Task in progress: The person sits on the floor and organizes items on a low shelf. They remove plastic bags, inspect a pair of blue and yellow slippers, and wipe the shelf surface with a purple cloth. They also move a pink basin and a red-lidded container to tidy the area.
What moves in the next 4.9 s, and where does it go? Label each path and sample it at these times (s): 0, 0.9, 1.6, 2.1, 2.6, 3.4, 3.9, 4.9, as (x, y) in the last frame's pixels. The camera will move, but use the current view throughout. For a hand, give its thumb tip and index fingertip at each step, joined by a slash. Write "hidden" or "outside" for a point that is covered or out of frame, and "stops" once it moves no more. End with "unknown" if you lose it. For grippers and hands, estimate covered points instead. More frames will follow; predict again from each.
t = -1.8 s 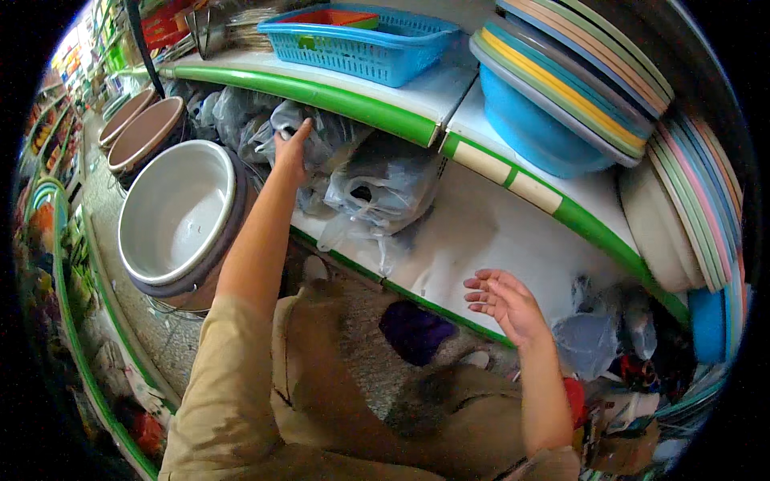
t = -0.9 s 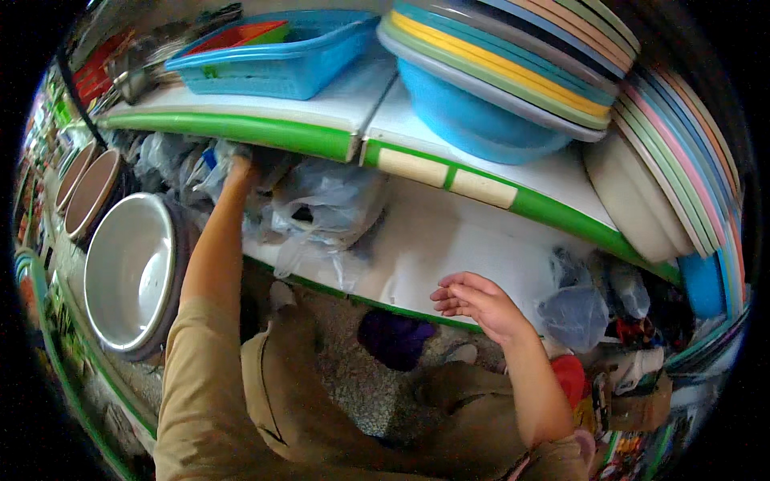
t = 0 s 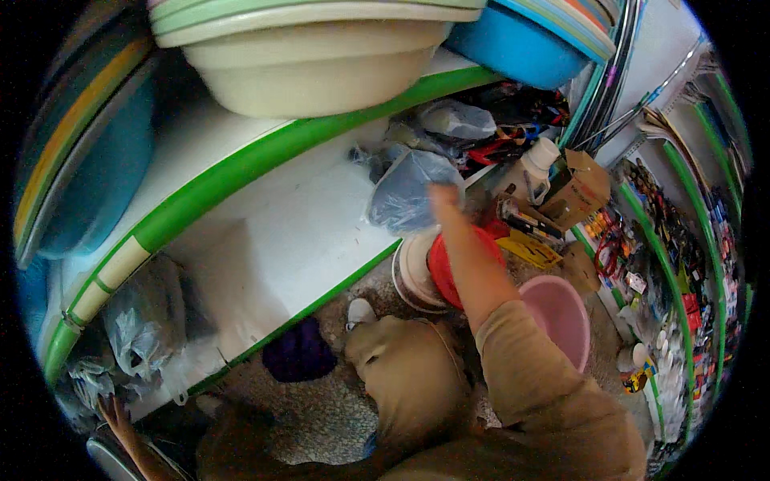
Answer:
bluish plastic bag of dark shoes: (411, 192) (391, 196) (247, 356) (162, 388) (100, 344) (108, 334) stops
clear plastic bag: (375, 160) (375, 160) (375, 160) (375, 160) (375, 160) (375, 160) (370, 175) (252, 395)
black rubber boot with olive sole: hidden hidden hidden hidden hidden (379, 186) (372, 178) (260, 411)
left hand: (106, 393)/(97, 387) (143, 419)/(133, 404) (266, 363)/(221, 329) (159, 375)/(159, 362) (98, 340)/(106, 336) (109, 385)/(108, 375) (136, 401)/(144, 388) (241, 410)/(226, 390)
right hand: (423, 183)/(433, 188) (427, 184)/(435, 183) (264, 307)/(244, 263) (191, 361)/(161, 310) (278, 352)/(247, 317) (389, 226)/(390, 228) (379, 197)/(381, 203) (219, 341)/(231, 355)

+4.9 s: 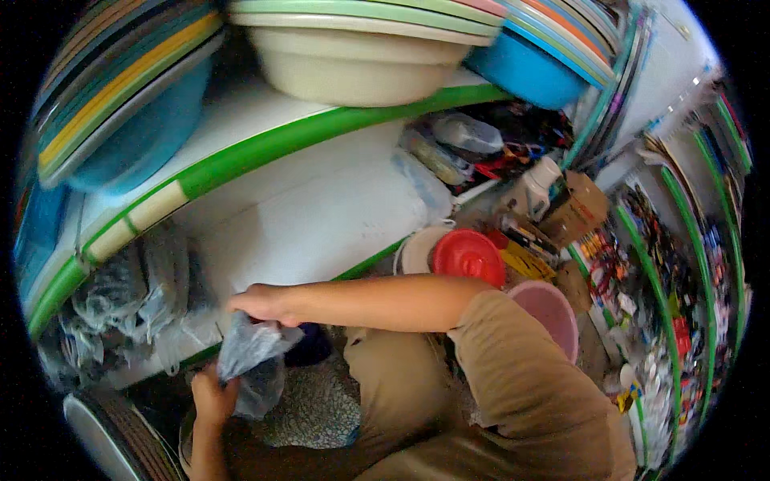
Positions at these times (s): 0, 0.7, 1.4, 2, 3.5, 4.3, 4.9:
clear plastic bag: (255, 358) (245, 377) (243, 359) (248, 368) (255, 376) (240, 382) (239, 375)
white translucent plastic bag: (423, 186) (423, 186) (423, 186) (423, 186) (333, 212) (283, 258) (298, 267)
black rubber boot: hidden hidden hidden hidden (333, 224) (285, 272) (285, 271)
left hand: (236, 381)/(223, 360) (223, 374)/(214, 368) (219, 363)/(218, 361) (221, 372)/(214, 354) (232, 371)/(228, 370) (232, 376)/(230, 367) (232, 387)/(232, 384)
right hand: (227, 307)/(236, 322) (193, 325)/(186, 317) (209, 344)/(194, 338) (233, 357)/(223, 346) (348, 146)/(343, 147) (272, 240)/(275, 206) (353, 263)/(353, 257)

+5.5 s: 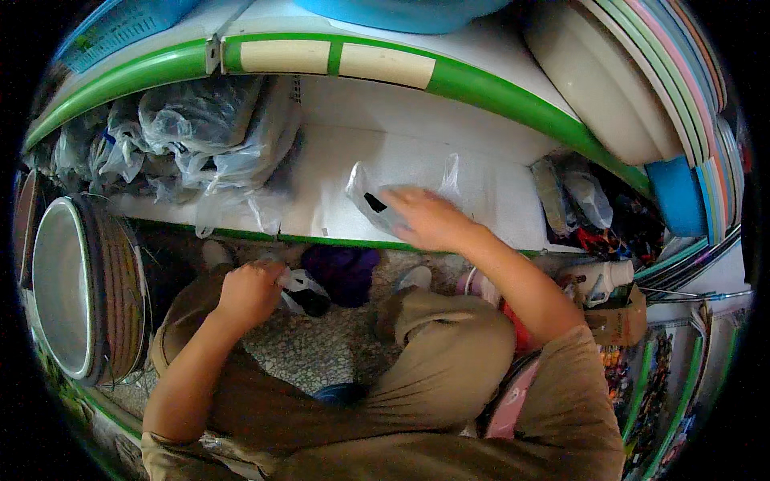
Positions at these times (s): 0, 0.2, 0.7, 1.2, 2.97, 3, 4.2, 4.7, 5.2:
clear plastic bag: (301, 292) (302, 291) (300, 285) (302, 279) (276, 300) (273, 304) (285, 286) (307, 255) (351, 228)
white translucent plastic bag: (391, 204) (404, 215) (405, 215) (398, 213) (335, 217) (331, 219) (365, 139) stops
black rubber boot: (379, 206) (379, 206) (393, 219) hidden (484, 187) (479, 191) (474, 220) (474, 220) hidden
black rubber boot with olive sole: (309, 301) (310, 300) (307, 291) (311, 287) (286, 306) (283, 309) (288, 282) (342, 294) (408, 243)
left hand: (277, 281)/(277, 276) (277, 282)/(277, 277) (272, 278)/(273, 270) (275, 282)/(275, 274) (255, 257)/(251, 259) (255, 259)/(251, 261) (278, 236)/(279, 237) (265, 240)/(236, 189) (271, 252)/(270, 262)
right hand: (399, 221)/(385, 194) (412, 265)/(407, 257) (411, 226)/(414, 226) (379, 216)/(380, 208) (512, 191)/(505, 193) (514, 198)/(507, 200) (323, 266)/(314, 255) (324, 284)/(338, 265) (448, 184)/(426, 191)

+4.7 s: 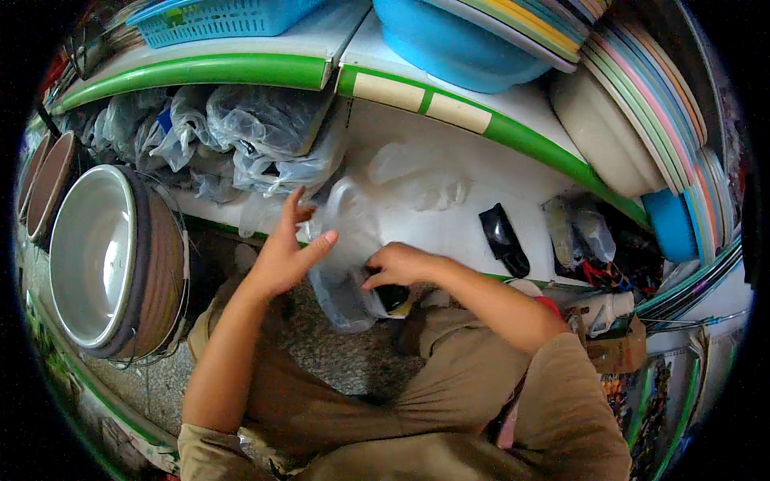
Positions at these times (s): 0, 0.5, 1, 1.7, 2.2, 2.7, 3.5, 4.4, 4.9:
knotted plastic bag of pale shoes: (186, 126) (186, 126) (186, 126) (186, 126) (195, 117) (193, 101) (198, 97) (227, 96) (227, 96)
bluish plastic bag of dark shoes: (265, 118) (265, 118) (265, 118) (265, 118) (265, 118) (265, 118) (272, 102) (280, 112) (271, 116)
clear plastic bag: (346, 265) (396, 242) (398, 213) (384, 216) stops
black rubber boot with olive sole: (383, 298) (435, 244) (513, 230) (476, 243) (498, 242) (478, 239) hidden (477, 243) (477, 243)
left hand: (334, 237)/(304, 192) (325, 253)/(320, 263) (322, 197)/(319, 202) (336, 227)/(317, 194) (224, 143)/(207, 150) (213, 95)/(181, 96) (233, 87)/(226, 78) (232, 132)/(229, 142) (202, 120)/(178, 137)
right hand: (367, 288)/(378, 273) (483, 208)/(463, 214) (553, 221)/(542, 224) (507, 263)/(502, 271) (512, 248)/(524, 235) (458, 245)/(455, 231) (234, 112)/(240, 69) (267, 71)/(262, 53) (259, 79)/(262, 58)

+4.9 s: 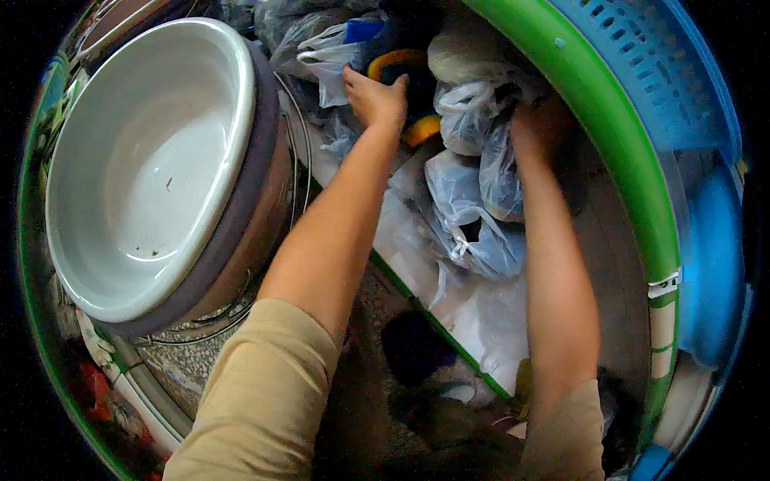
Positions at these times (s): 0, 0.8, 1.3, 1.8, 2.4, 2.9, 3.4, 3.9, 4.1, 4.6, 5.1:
bluish plastic bag of dark shoes: (511, 168) (517, 166) (515, 161) (508, 165) (526, 163) (507, 143) (541, 203) stops
blue rubber shoe with yellow sole: (399, 72) (447, 45) outside outside (425, 127) (468, 276) (548, 446) (539, 454) (553, 432) (562, 424) (581, 420)
blue rubber shoe with yellow sole: (419, 120) (440, 110) (423, 63) (402, 66) (451, 233) (446, 308) (469, 416) (450, 420) (470, 397) (500, 360) (491, 324)
left hand: (400, 75)/(355, 67) (423, 67)/(406, 45) outside outside/(332, 1) (375, 249)/(318, 215) (406, 315)/(396, 288) (432, 413)/(479, 405) (485, 401)/(499, 347) (527, 338)/(518, 274) (493, 384)/(488, 362) (486, 344)/(474, 336)
right hand: (517, 104)/(533, 82) (532, 86)/(547, 79) (539, 85)/(555, 78) (521, 83)/(539, 75) (493, 122)/(525, 104) (519, 157)/(551, 144) (471, 410)/(542, 327) (494, 416)/(501, 403) (521, 400)/(521, 393) (549, 389)/(530, 366) (579, 380)/(565, 362)

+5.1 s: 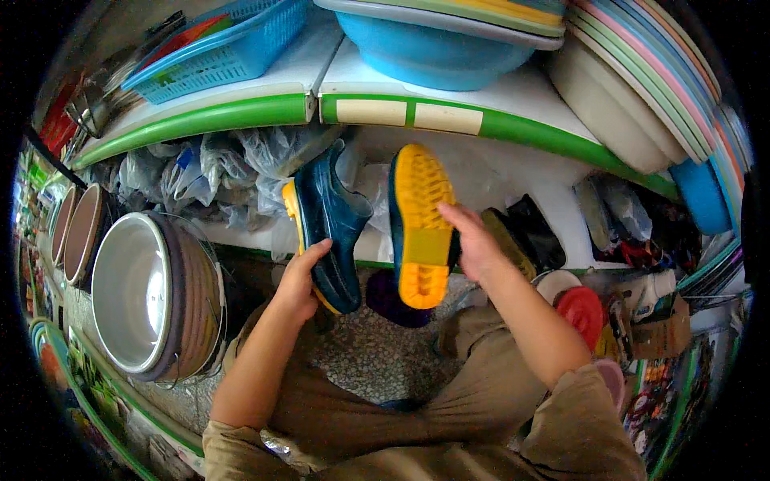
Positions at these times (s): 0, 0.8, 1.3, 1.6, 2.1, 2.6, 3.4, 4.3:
clear plastic bag: (463, 186) (463, 186) (463, 186) (463, 186) (463, 186) (417, 196) (351, 206) (411, 219)
blue rubber shoe with yellow sole: (421, 226) (403, 246) (395, 246) (377, 259) (372, 259) (479, 204) (465, 240) (382, 278)
blue rubber shoe with yellow sole: (327, 228) (368, 260) (357, 250) (343, 240) (346, 234) (482, 255) (500, 255) (432, 296)
left hand: (326, 241)/(337, 245) (362, 253)/(385, 254) (334, 237)/(370, 241) (373, 264)/(372, 251) (371, 261)/(372, 250) (378, 223)/(349, 208) (241, 175)/(246, 169) (335, 284)/(325, 264)
right hand: (441, 203)/(426, 203) (429, 212)/(393, 229) (414, 217)/(395, 227) (385, 242)/(390, 236) (383, 277)/(376, 254) (486, 202)/(485, 201) (474, 244)/(488, 228) (393, 285)/(403, 246)

